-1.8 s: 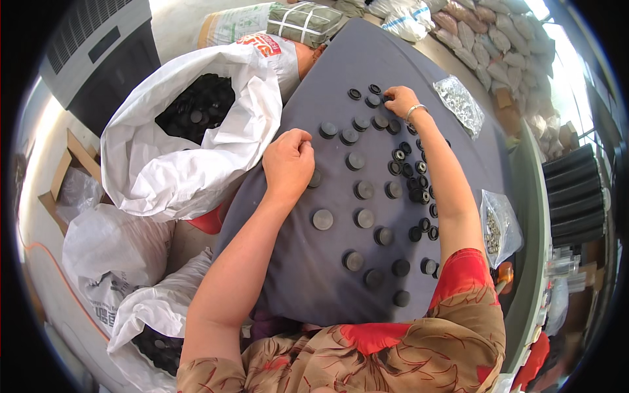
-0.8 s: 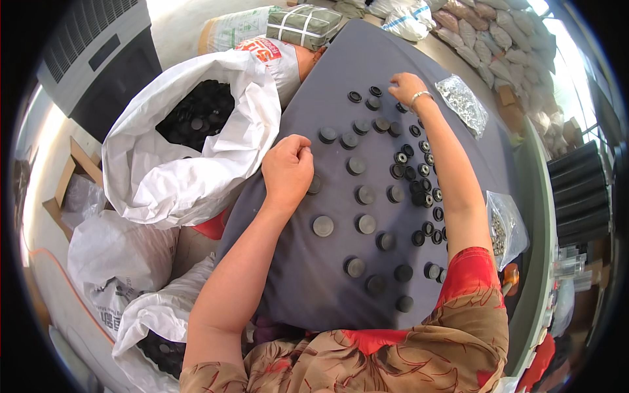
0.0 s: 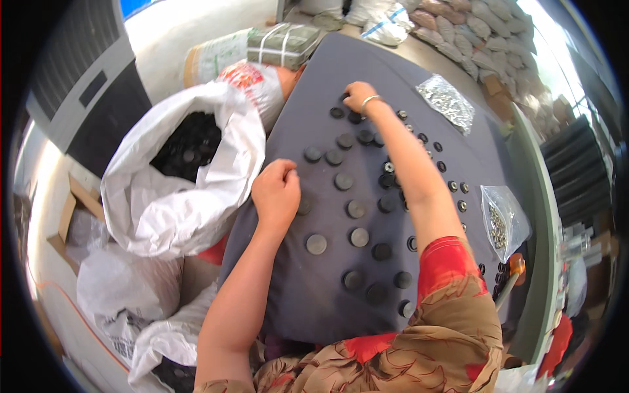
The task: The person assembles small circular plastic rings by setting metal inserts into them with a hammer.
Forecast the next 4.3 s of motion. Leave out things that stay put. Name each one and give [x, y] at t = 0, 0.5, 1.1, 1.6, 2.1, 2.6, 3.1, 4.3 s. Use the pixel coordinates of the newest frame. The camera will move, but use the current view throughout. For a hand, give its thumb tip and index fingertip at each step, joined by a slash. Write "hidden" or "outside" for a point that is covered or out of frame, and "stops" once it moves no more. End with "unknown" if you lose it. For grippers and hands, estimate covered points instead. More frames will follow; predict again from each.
black plastic ring cap: [337, 113] [337, 113] [337, 113] [313, 107] [349, 113] [380, 120] [405, 126] [406, 121]
black plastic ring cap: [345, 97] [399, 113] [397, 110] stops
right hand: [348, 99]/[347, 96] [399, 113]/[399, 106] [380, 99]/[384, 92] [315, 116]/[311, 107] [317, 126]/[315, 123] [325, 131]/[322, 128] [407, 129]/[405, 119] [421, 129]/[422, 124]

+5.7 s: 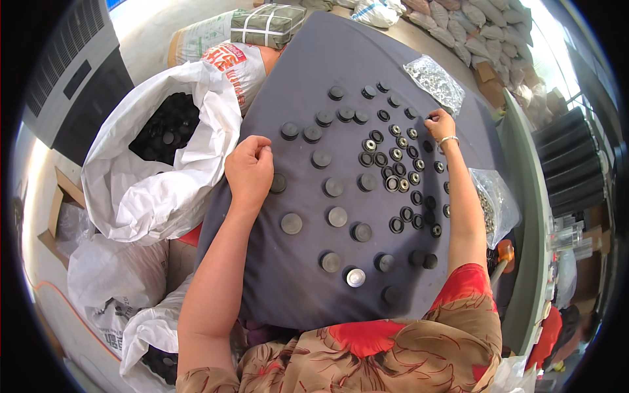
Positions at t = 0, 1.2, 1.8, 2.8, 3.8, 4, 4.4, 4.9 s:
black plastic ring cap: [383, 115] [383, 115] [383, 115] [383, 115] [381, 111] [379, 100] [385, 111] [399, 124]
right hand: [424, 124]/[427, 120] [426, 141]/[431, 134] [427, 146]/[424, 134] [427, 154]/[423, 143] [383, 115]/[379, 103] [379, 107]/[378, 97] [384, 118]/[384, 106] [405, 143]/[406, 132]

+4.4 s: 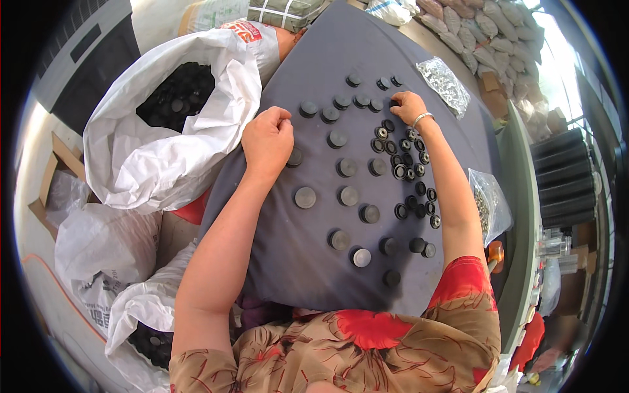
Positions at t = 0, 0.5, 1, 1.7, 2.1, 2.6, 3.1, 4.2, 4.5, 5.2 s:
black plastic ring cap: [395, 103] [408, 117] stops
black plastic ring cap: [381, 133] [381, 133] [381, 133] [381, 133] [381, 133] [381, 133] [381, 133] [379, 133] [382, 130] [358, 120]
right hand: [392, 110]/[393, 99] [411, 137]/[413, 126] [419, 137]/[426, 134] [428, 153]/[430, 142] [421, 164]/[422, 148] [410, 137]/[409, 121] [388, 124]/[390, 113] [384, 135]/[382, 123] [384, 136]/[382, 122] [397, 138]/[394, 122]

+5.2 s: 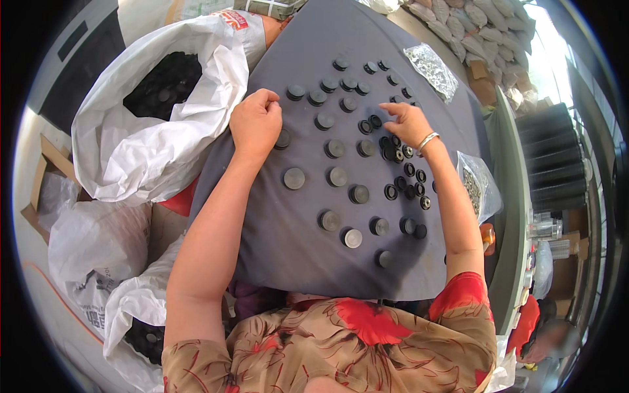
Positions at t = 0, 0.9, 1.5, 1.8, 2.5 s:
black plastic ring cap: [374, 121] [381, 116] [392, 119] [381, 109] [381, 109]
right hand: [388, 121]/[384, 106] [384, 121]/[381, 108] [392, 124]/[391, 114] [388, 124]/[392, 113] [380, 179]/[383, 164]

